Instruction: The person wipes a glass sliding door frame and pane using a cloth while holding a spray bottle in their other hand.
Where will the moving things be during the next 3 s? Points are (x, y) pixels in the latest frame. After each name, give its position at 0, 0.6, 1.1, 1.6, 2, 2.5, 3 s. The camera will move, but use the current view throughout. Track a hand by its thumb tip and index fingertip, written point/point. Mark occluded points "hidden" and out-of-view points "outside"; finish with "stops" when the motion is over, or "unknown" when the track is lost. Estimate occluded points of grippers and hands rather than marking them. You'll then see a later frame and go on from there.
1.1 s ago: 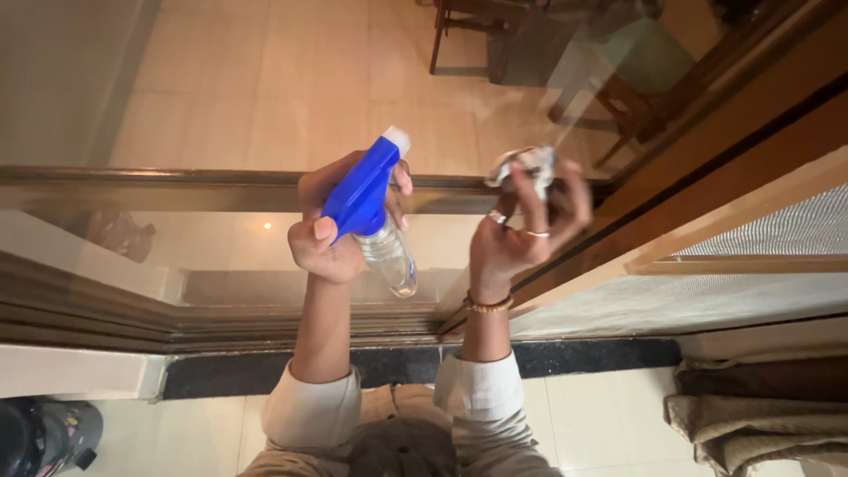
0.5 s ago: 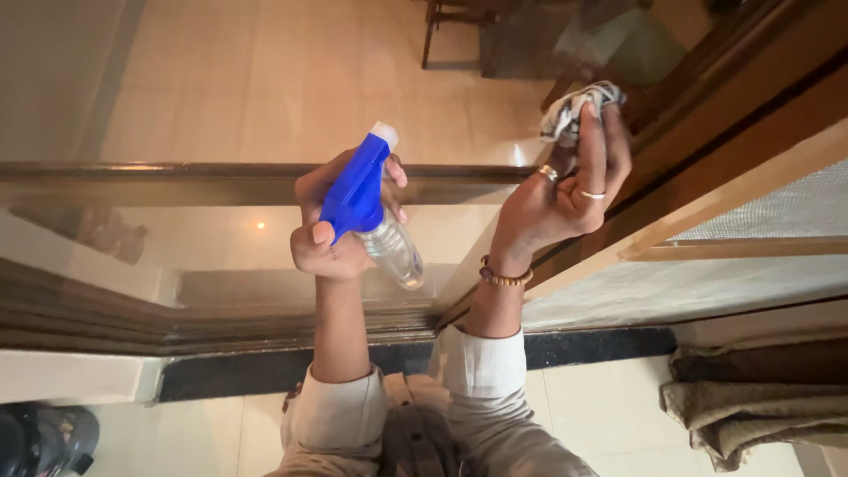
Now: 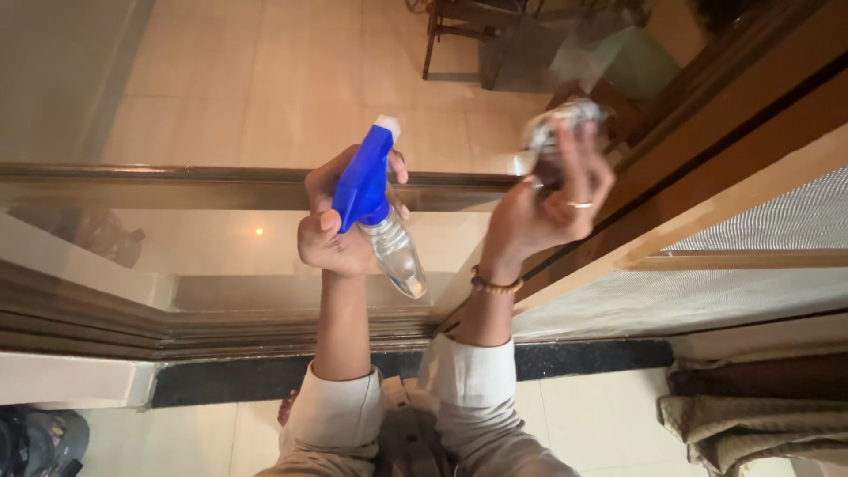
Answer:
clear spray bottle with blue trigger head: (375, 213) (381, 213) (391, 216) (377, 223) (372, 227) stops
crumpled white patterned cloth: (559, 130) (485, 147) (468, 149) (493, 163) (497, 172) (526, 184) (509, 177)
left hand: (323, 218)/(387, 144) (338, 215)/(393, 150) (349, 218)/(408, 162) (327, 181)/(395, 174) (334, 182)/(389, 190) (331, 193)/(387, 184) (328, 200)/(383, 192)
right hand: (537, 153)/(555, 132) (491, 174)/(495, 155) (471, 176)/(480, 156) (488, 178)/(502, 164) (489, 180)/(509, 167) (517, 189)/(545, 175) (507, 191)/(531, 170)

